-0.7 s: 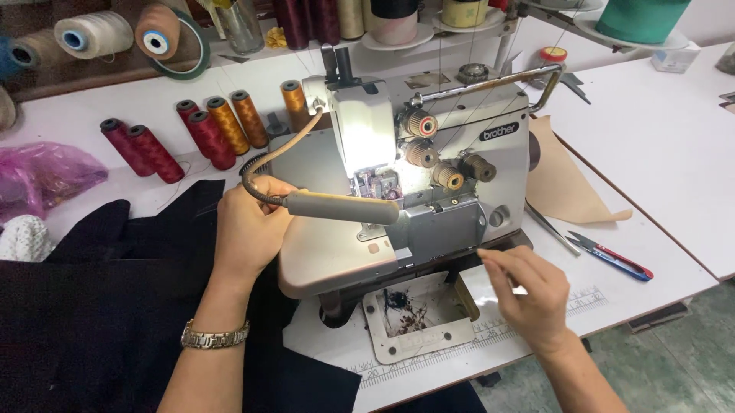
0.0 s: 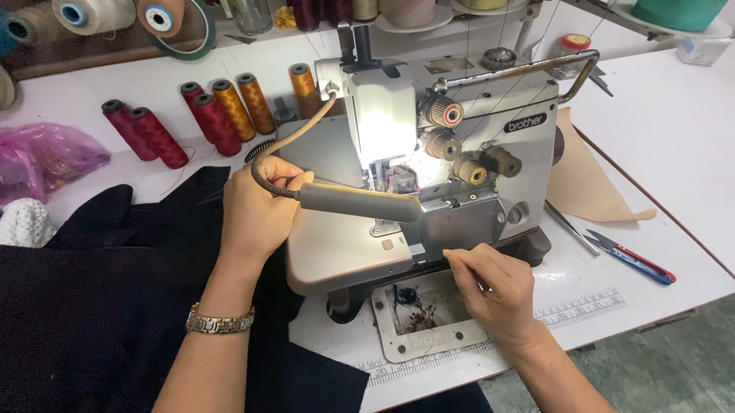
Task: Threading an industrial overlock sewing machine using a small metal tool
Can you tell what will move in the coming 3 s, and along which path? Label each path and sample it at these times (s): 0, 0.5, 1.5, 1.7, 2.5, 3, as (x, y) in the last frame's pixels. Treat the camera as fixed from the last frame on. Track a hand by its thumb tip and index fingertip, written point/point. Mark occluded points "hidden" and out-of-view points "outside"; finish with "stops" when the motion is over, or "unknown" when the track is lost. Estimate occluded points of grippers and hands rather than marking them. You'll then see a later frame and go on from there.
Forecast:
thin sewing thread: (317, 178) (306, 171) (257, 159) (161, 167) (166, 285) hidden
left hand: (308, 180)/(301, 179) (296, 173)/(292, 184) (257, 166)/(253, 161) (160, 176)/(154, 167) (158, 293)/(165, 294) (217, 365)/(236, 356)

